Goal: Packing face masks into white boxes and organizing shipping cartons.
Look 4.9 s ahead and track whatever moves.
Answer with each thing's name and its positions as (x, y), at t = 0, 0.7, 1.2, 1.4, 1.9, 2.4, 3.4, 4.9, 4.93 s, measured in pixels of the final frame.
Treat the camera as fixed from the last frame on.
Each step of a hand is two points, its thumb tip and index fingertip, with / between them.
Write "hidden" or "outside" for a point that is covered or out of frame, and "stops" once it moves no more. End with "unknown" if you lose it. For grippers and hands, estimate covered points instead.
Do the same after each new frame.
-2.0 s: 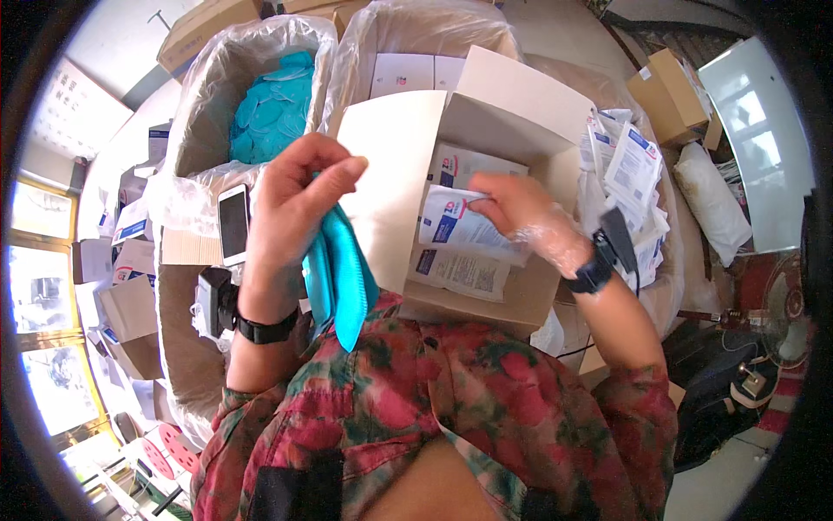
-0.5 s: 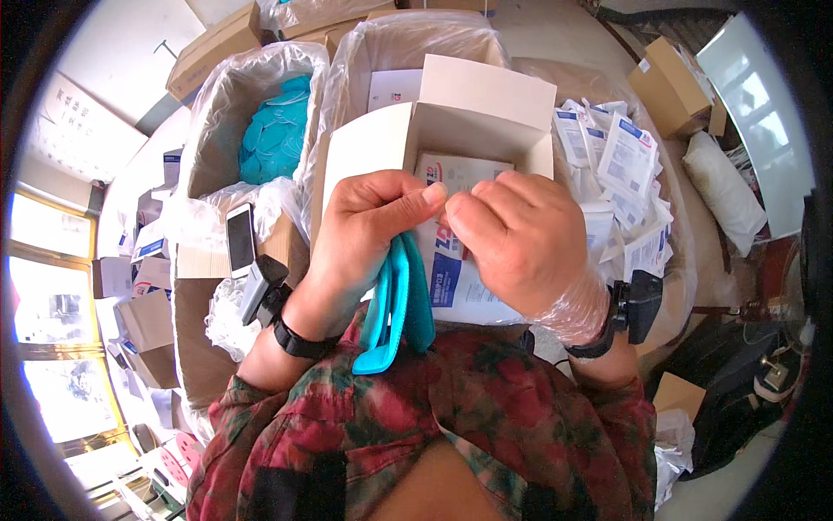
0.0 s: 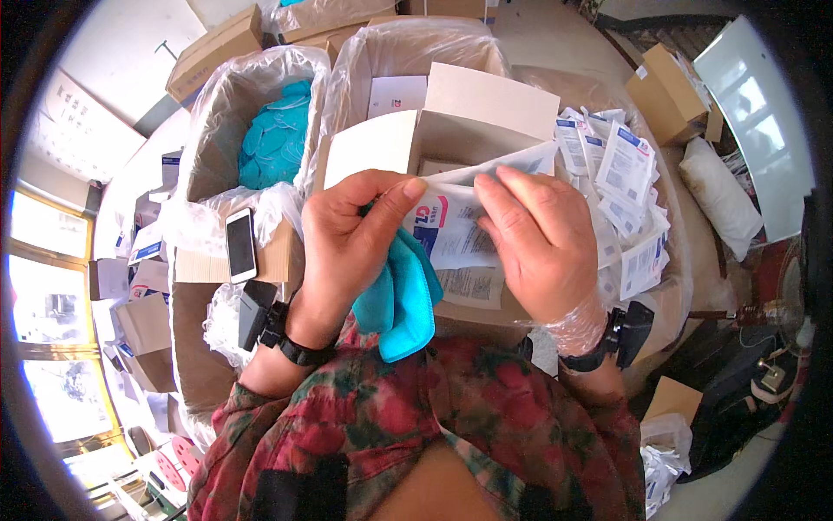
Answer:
stack of teal face masks: (397, 293) (391, 303) (340, 268) (363, 297) (377, 311) (316, 262) (349, 332) (372, 277) (374, 279)
white and blue mask pouch: (475, 215) (448, 277) (416, 193) (438, 269) (427, 301) (389, 299) (434, 297) (667, 192) (659, 199)
left hand: (417, 193)/(415, 190) (412, 201)/(414, 213) (364, 175)/(366, 180) (413, 231)/(413, 226) (406, 195)/(407, 206) (328, 152)/(325, 134) (413, 269)/(433, 221) (413, 188)/(409, 179) (419, 190)/(416, 180)
right hand: (494, 223)/(489, 186) (447, 242)/(448, 231) (445, 326)/(453, 315) (461, 222)/(469, 199) (440, 303)/(445, 291) (521, 255)/(530, 244) (465, 250)/(472, 238) (652, 214)/(649, 204) (644, 209)/(640, 197)

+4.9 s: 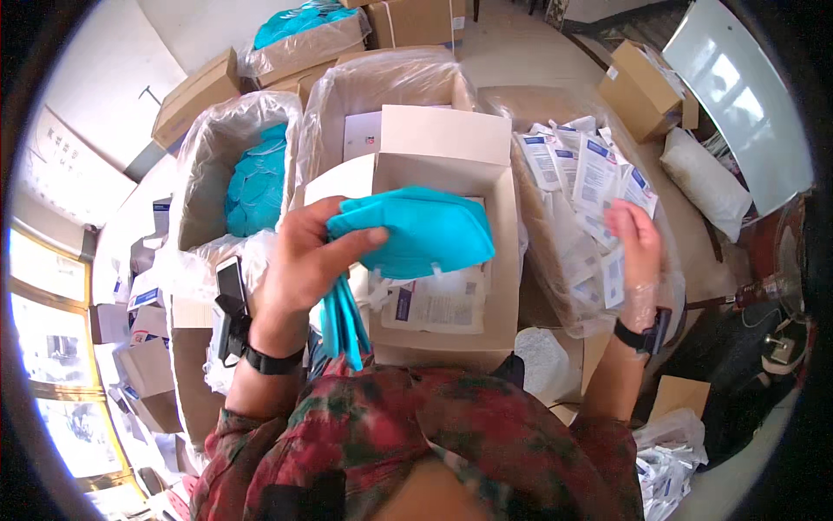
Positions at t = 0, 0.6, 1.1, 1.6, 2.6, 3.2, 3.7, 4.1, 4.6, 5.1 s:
stack of teal face masks: (342, 319) (288, 314) (315, 311) (331, 265) (389, 237) (364, 244) (370, 256) (344, 251) (189, 219) (238, 276)
teal folded face mask: (419, 233) (317, 204) (363, 215) hidden hidden hidden hidden hidden hidden hidden
teal folded face mask: hidden (467, 288) (388, 241) hidden hidden hidden hidden hidden hidden hidden
left hand: (376, 234)/(374, 225) (294, 218)/(302, 211) (273, 192)/(316, 189) (285, 156)/(321, 187) (325, 299)/(344, 188) (361, 329)/(404, 236) (380, 298)/(389, 249) (342, 296)/(327, 242) (165, 282)/(228, 222) (240, 285)/(278, 245)
right hand: (617, 217)/(613, 205) (504, 279)/(505, 267) (421, 239)/(407, 214) (344, 296)/(319, 234) (436, 252)/(427, 160) (420, 247)/(382, 148) (418, 321)/(413, 200) (383, 325)/(361, 275) (417, 309)/(407, 309) (417, 300)/(402, 290)

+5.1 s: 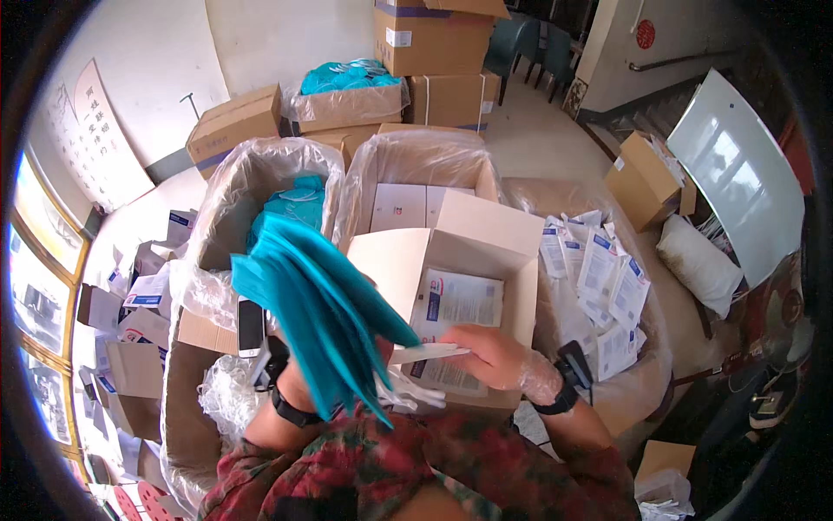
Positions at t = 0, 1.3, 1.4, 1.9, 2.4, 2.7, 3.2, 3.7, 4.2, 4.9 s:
stack of teal face masks: (315, 313) (416, 436) (398, 440) (299, 364) (393, 433) (407, 443) (412, 442) (362, 393) (312, 351) (236, 295)
left hand: (317, 321)/(358, 293) (364, 418)/(402, 384) (355, 422)/(386, 387) (268, 351)/(271, 323) (355, 402)/(385, 382) (374, 406)/(406, 390) (378, 404)/(406, 387) (327, 381)/(345, 344) (277, 340)/(292, 315) (209, 307)/(216, 285)
right hand: (452, 358)/(440, 348) (477, 420)/(491, 406) (492, 435)/(508, 420) (577, 373)/(573, 387) (490, 312)/(478, 326) (432, 384)/(408, 361) (439, 366)/(439, 381) (513, 411)/(527, 405) (557, 414)/(563, 422) (622, 378)/(628, 389)

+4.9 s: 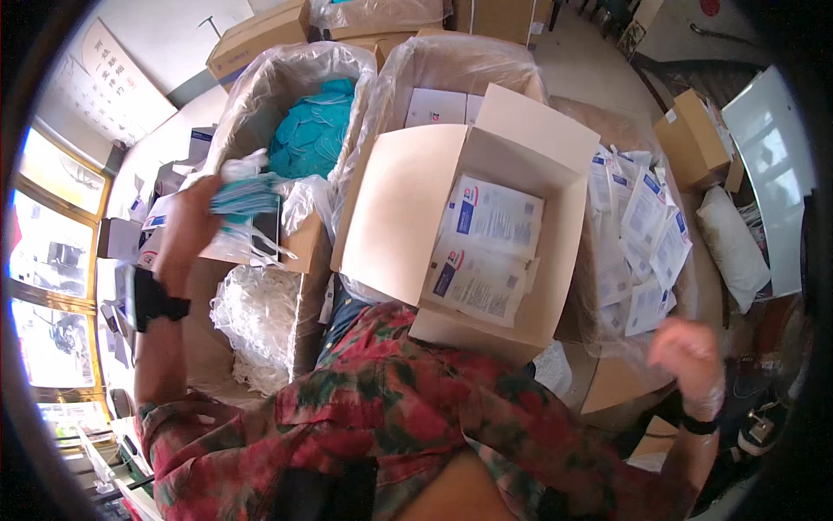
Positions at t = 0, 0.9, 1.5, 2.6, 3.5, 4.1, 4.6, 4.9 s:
stack of teal face masks: (245, 199) (426, 120) (364, 101) (336, 271) (474, 132) (420, 99) (449, 117) (430, 111)
left hand: (215, 215)/(223, 191) (370, 117)/(420, 109) (322, 99)/(367, 99) (291, 238)/(284, 208) (440, 110)/(466, 91) (385, 84)/(410, 87) (387, 89)/(423, 73) (361, 79)/(402, 58)
right hand: (661, 339)/(663, 353) (467, 207)/(433, 250) (454, 284)/(441, 306) (589, 383)/(592, 381) (482, 198)/(438, 225) (483, 262)/(450, 283) (478, 266)/(438, 296) (452, 272)/(433, 301)

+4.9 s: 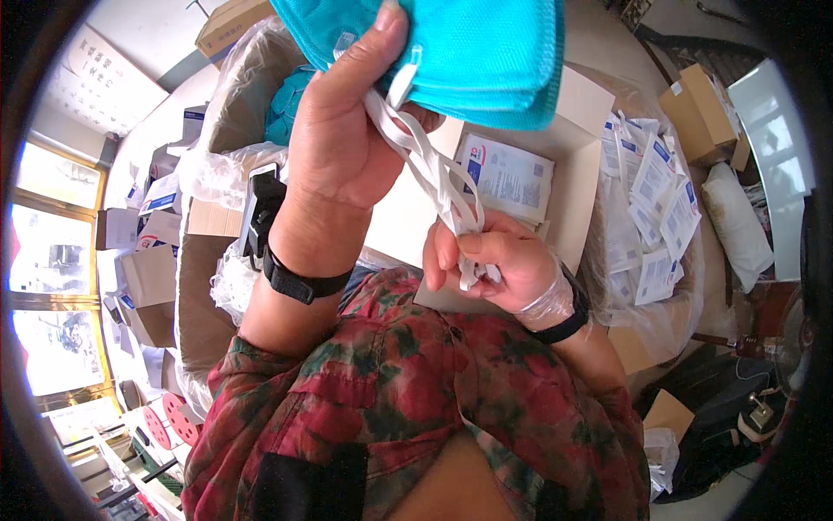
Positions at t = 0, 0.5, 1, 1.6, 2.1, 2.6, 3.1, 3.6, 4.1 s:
stack of teal face masks: (436, 52) (223, 28) (431, 318) (213, 161) (286, 154) (393, 200) (437, 203) (485, 215) (543, 161)
left hand: (356, 18)/outside (228, 51)/(291, 17) (385, 267)/(413, 224) (208, 177)/(202, 154) (282, 159)/(272, 129) (391, 206)/(393, 163) (438, 207)/(441, 171) (462, 229)/(467, 186) (469, 227)/(477, 158)
right hand: (464, 231)/(442, 265) (458, 261)/(451, 289) (516, 273)/(522, 279) (616, 325)/(615, 344) (639, 281)/(623, 297) (567, 344)/(565, 338) (580, 343)/(571, 337) (519, 260)/(528, 176) (576, 153)/(562, 120)

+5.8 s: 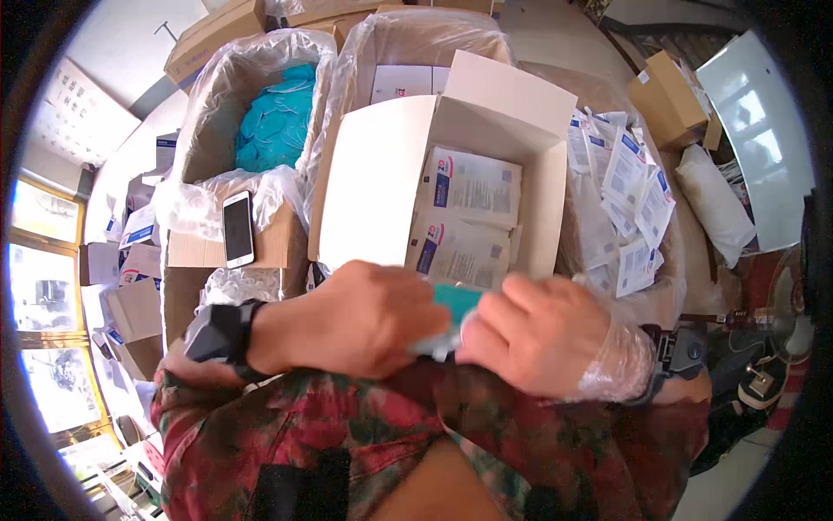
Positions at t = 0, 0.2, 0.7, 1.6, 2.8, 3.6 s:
stack of teal face masks: (449, 310) (428, 370) (388, 388) (437, 154) (315, 286) (451, 142)
left hand: (405, 347)/(421, 324) (382, 406)/(370, 396) (323, 430)/(315, 421) (391, 215)/(399, 186) (260, 326)/(256, 305) (403, 206)/(412, 171)
right hand: (487, 341)/(501, 335) (511, 437)/(544, 415) (545, 451)/(576, 429) (462, 219)/(440, 190) (594, 384)/(592, 375) (448, 263)/(426, 246)

